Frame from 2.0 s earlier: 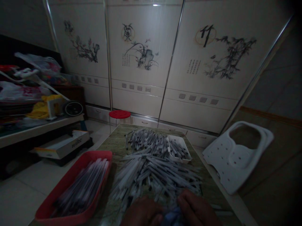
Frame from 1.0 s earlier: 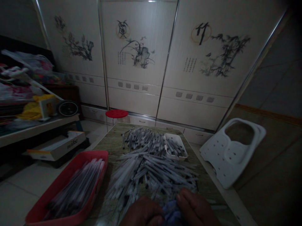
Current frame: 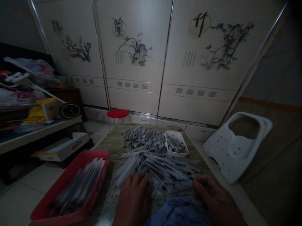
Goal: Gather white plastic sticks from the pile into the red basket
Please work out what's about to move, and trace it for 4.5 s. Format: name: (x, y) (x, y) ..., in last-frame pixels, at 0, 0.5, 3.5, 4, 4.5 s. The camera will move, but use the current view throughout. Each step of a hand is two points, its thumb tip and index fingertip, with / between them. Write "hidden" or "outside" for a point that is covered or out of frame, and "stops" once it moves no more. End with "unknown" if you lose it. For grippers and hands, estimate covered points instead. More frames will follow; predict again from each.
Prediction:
white plastic stick: (183, 189) (184, 191) (148, 188) (113, 165) hidden
left hand: (146, 189)/(152, 180) (150, 194)/(152, 197) (141, 180)/(142, 169) (119, 178)/(122, 172) (84, 175)/(85, 168)

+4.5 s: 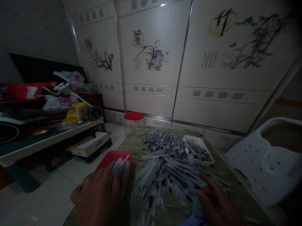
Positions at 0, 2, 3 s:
right hand: (200, 190)/(200, 178) (201, 193)/(197, 195) (205, 192)/(203, 199)

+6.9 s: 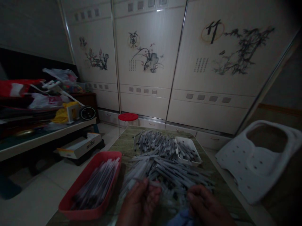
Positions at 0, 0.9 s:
white plastic stick: (147, 183) (140, 180)
left hand: (149, 182)/(149, 183) (140, 180)/(141, 181)

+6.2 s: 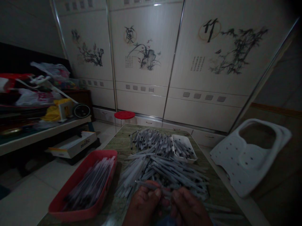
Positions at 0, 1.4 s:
left hand: (161, 190)/(159, 190) (160, 193)/(164, 195)
right hand: (175, 189)/(173, 210) (212, 188)/(210, 197)

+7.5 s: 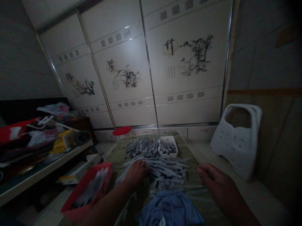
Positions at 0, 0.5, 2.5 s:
left hand: (148, 176)/(149, 169) (152, 182)/(154, 181) unknown
right hand: (198, 168)/(196, 174) (179, 177)/(174, 176) (193, 170)/(191, 178)

